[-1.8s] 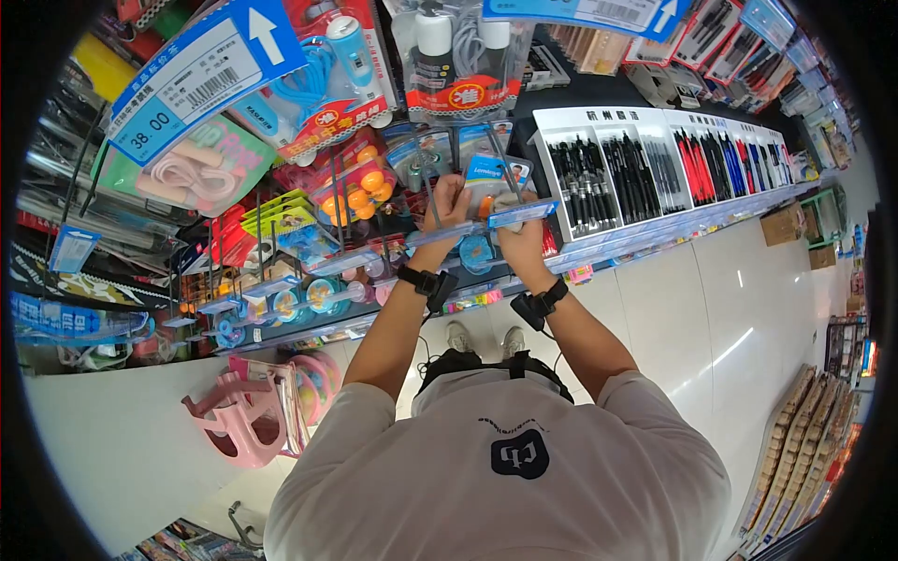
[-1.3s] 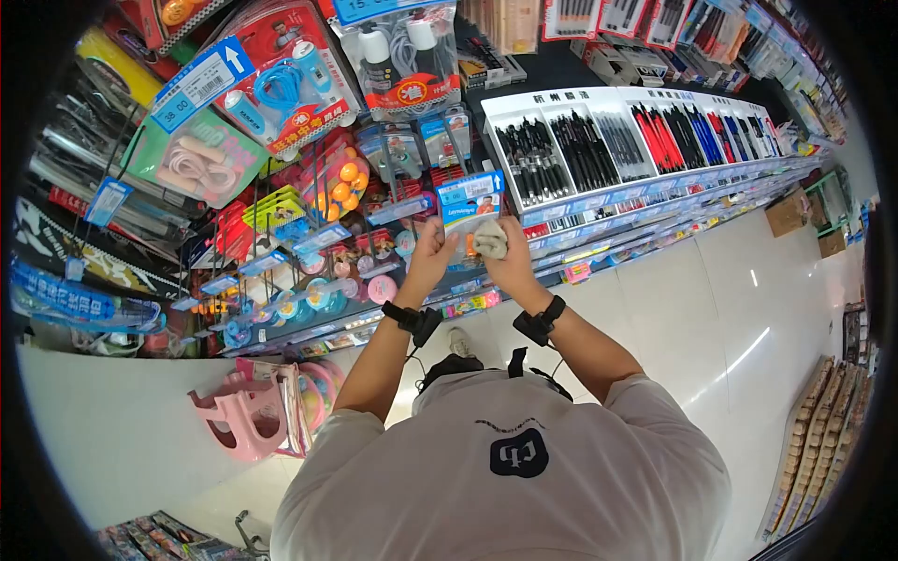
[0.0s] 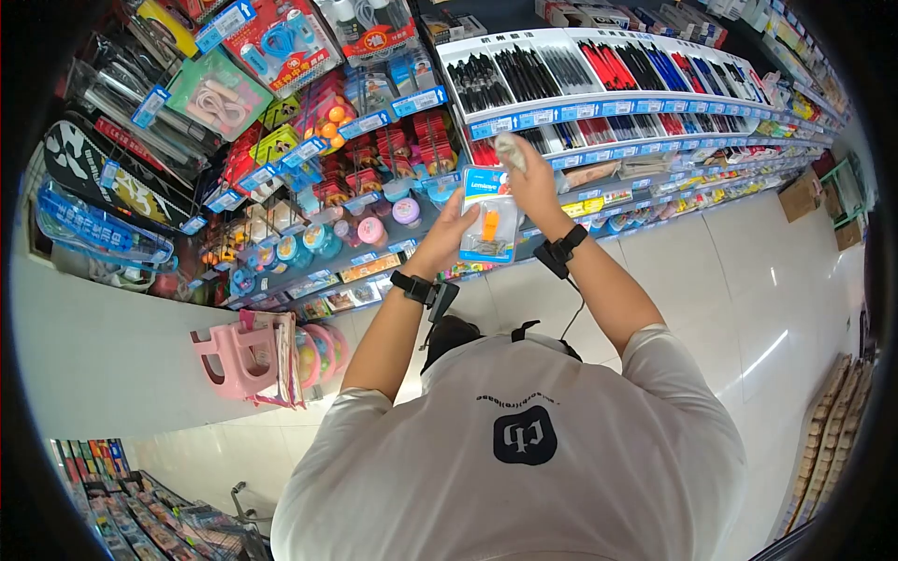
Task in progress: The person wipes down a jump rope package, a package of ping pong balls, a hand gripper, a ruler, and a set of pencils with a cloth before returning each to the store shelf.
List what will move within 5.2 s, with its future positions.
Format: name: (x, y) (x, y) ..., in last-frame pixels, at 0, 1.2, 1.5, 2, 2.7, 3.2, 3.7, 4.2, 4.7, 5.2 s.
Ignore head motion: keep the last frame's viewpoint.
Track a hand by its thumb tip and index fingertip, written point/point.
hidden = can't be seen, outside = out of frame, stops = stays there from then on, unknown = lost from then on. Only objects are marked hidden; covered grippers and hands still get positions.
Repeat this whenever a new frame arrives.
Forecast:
beige cleaning cloth: (509, 151) (474, 194) (471, 204) (464, 217) (503, 208) (510, 202) (511, 181) (540, 161) (476, 178) (466, 219)
blue blister pack with orange whistle: (488, 217) (477, 197) (470, 203) (470, 186) (453, 172) (467, 179) (493, 180) (494, 186) (493, 199) (474, 183)
left hand: (474, 203)/(478, 185) (468, 188)/(466, 162) (451, 188)/(457, 167) (443, 174)/(456, 158) (423, 164)/(438, 148) (439, 165)/(449, 149) (464, 172)/(491, 158) (490, 198)/(484, 175) (491, 208)/(483, 176) (444, 184)/(466, 178)
right hand: (501, 164)/(503, 143) (490, 201)/(476, 189) (482, 214)/(466, 201) (487, 224)/(467, 209) (521, 211)/(498, 199) (522, 205)/(506, 188) (489, 187)/(504, 164) (528, 167)/(530, 154) (494, 184)/(475, 156) (477, 221)/(461, 193)

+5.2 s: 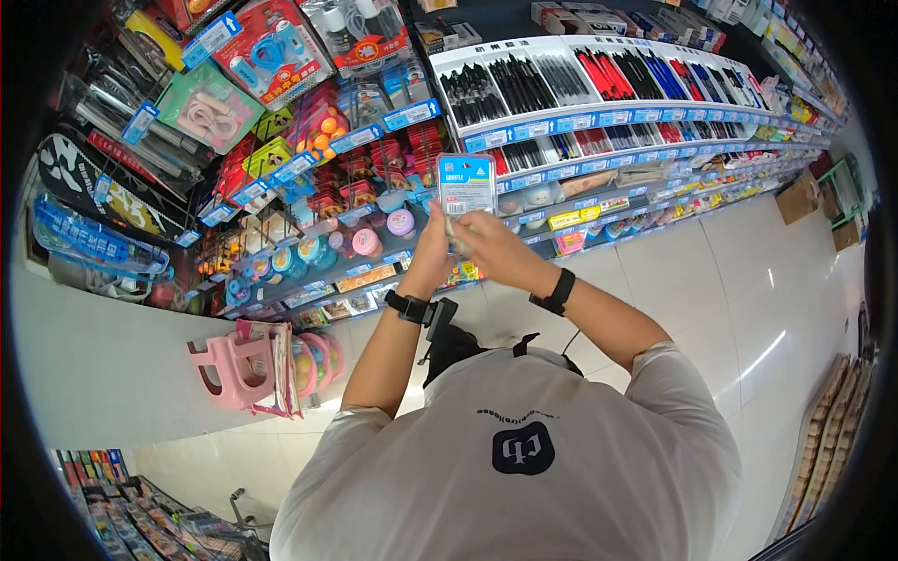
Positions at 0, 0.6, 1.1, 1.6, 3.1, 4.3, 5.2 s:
beige cleaning cloth: (459, 238) (475, 210) (474, 209) (460, 180) (452, 187) (446, 119) (543, 262)
blue blister pack with orange whistle: (467, 201) (458, 193) (453, 192) (421, 180) (396, 117) (400, 94) (409, 88)
left hand: (436, 202)/(459, 194) (427, 193)/(463, 185) (454, 209)/(448, 185) (422, 201)/(400, 185) (411, 115)/(404, 108) (403, 128)/(408, 144) (404, 233)/(407, 236)
right hand: (471, 240)/(454, 213) (476, 232)/(464, 200) (466, 201)/(468, 186) (442, 181)/(450, 175) (448, 154)/(449, 163) (437, 122)/(433, 134) (547, 252)/(544, 254)

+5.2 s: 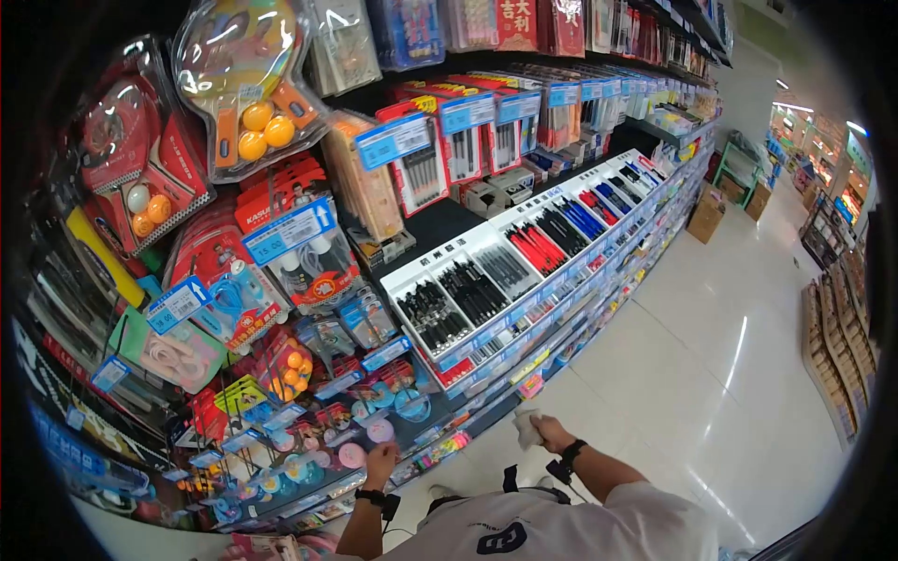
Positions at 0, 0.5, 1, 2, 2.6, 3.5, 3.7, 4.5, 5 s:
beige cleaning cloth: (528, 426) (607, 378) (538, 395) (510, 328) (450, 6) (389, 6) outside outside (515, 146)
white pen refill package: (341, 42) (341, 42) (341, 42) (341, 42) (341, 42) (348, 10) (358, 3) outside (460, 122)
left hand: (394, 445)/(397, 446) (481, 439)/(480, 438) (545, 392)/(529, 380) (485, 327)/(474, 291) (379, 47)/(373, 44) (357, 14)/(343, 27) outside/(365, 10) outside (500, 180)/(433, 118)
right hand: (529, 418)/(524, 419) (606, 380)/(611, 375) (541, 380)/(535, 379) (510, 322)/(483, 308) outside outside outside outside (520, 143)/(517, 86)

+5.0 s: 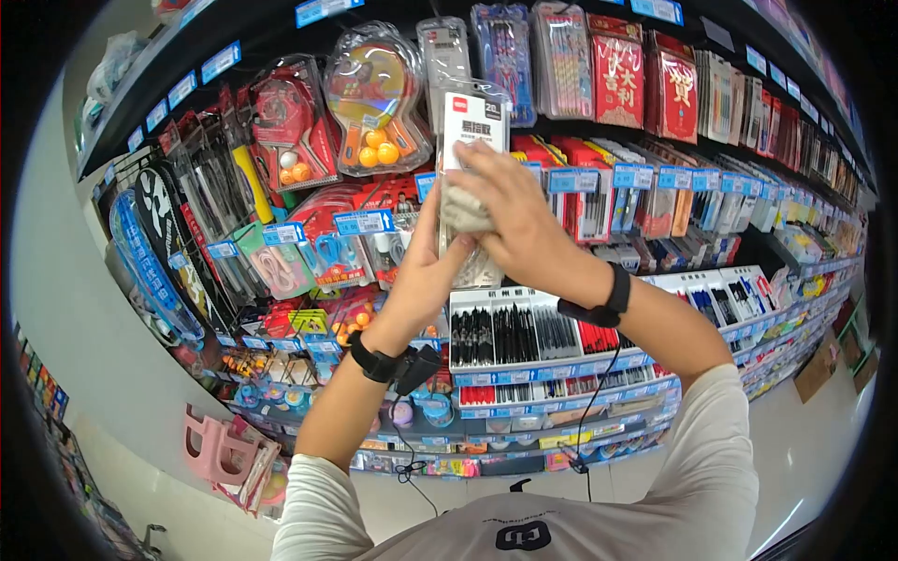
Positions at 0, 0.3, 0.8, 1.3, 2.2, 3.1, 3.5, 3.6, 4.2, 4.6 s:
beige cleaning cloth: (464, 208) (482, 203) (475, 279) (455, 342) (464, 328) (508, 294) (472, 286) (452, 326) (484, 277) (464, 350)
white pen refill package: (473, 182) (492, 247) (490, 270) (457, 274) (381, 271) (439, 316) (477, 342) (476, 339) (478, 344) (454, 333)
left hand: (466, 231)/(437, 177) (493, 291)/(472, 234) (483, 315)/(459, 263) (412, 313)/(438, 278) (355, 302)/(385, 262) (455, 330)/(432, 287) (489, 358)/(464, 311) (483, 356)/(457, 312) (488, 362)/(469, 316) (438, 336)/(446, 308)
right hand: (484, 207)/(465, 163) (494, 221)/(472, 176) (497, 277)/(469, 240) (473, 336)/(442, 304) (471, 331)/(443, 320) (499, 293)/(500, 265) (471, 312)/(453, 279) (466, 329)/(442, 304) (484, 293)/(477, 262) (471, 359)/(455, 332)

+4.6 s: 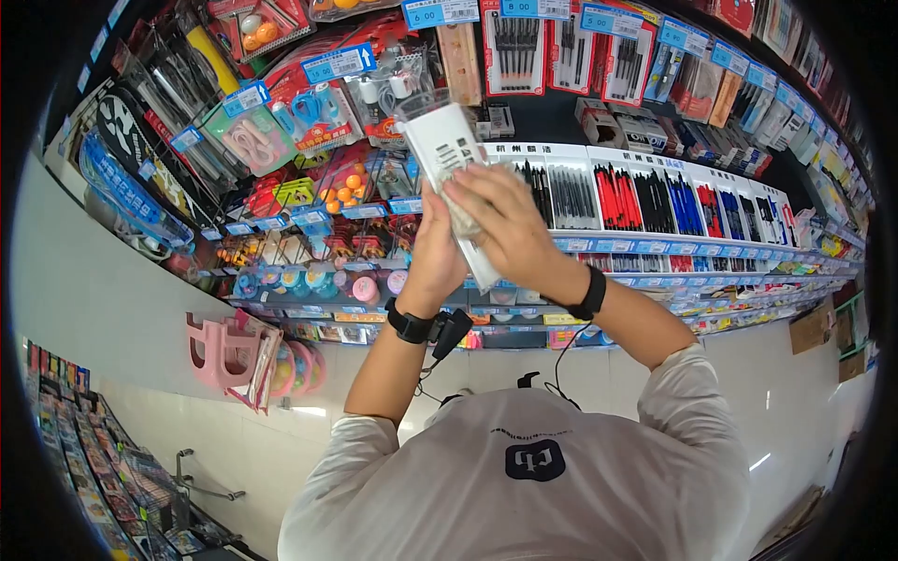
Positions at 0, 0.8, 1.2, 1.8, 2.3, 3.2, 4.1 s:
beige cleaning cloth: (467, 210) (489, 238) (511, 225) (532, 112) outside outside outside
white pen refill package: (455, 189) (413, 189) (426, 192) (487, 88) outside outside outside
left hand: (433, 192)/(445, 158) (370, 188)/(415, 153) (378, 190)/(418, 158) (471, 118)/(460, 66) outside outside unknown
right hand: (476, 223)/(456, 187) (499, 247)/(468, 242) (525, 229)/(495, 220) (492, 101)/(495, 69) outside outside unknown

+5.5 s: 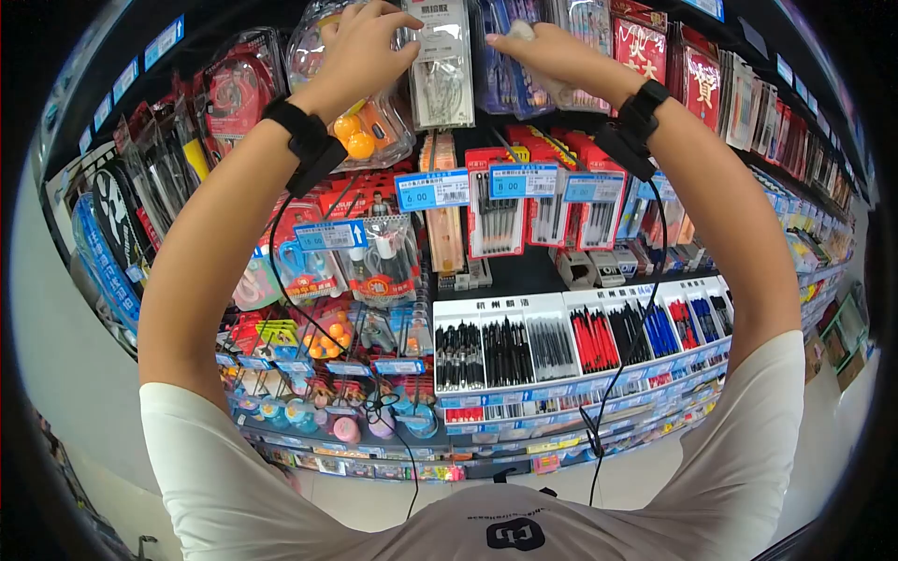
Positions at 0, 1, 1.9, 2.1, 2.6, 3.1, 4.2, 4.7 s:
beige cleaning cloth: (521, 32) (477, 294) (456, 259) (452, 270) (427, 326) (426, 374) (467, 369) (482, 366)
slim peach stationery package: (442, 224) (442, 224) (439, 242) (434, 260) (405, 305) (400, 348) (470, 437) (471, 439)
left hand: (413, 46)/(414, 27) (426, 299)/(425, 281) (434, 255)/(428, 248) (430, 265)/(422, 259) (399, 319)/(392, 308) (373, 345)/(382, 347) (459, 435)/(471, 411) (463, 440)/(483, 424)
right hand: (488, 41)/(519, 54) (468, 288)/(475, 268) (446, 253)/(453, 229) (443, 266)/(450, 242) (415, 322)/(423, 288) (415, 372)/(421, 332) (471, 387)/(469, 345) (488, 381)/(474, 360)

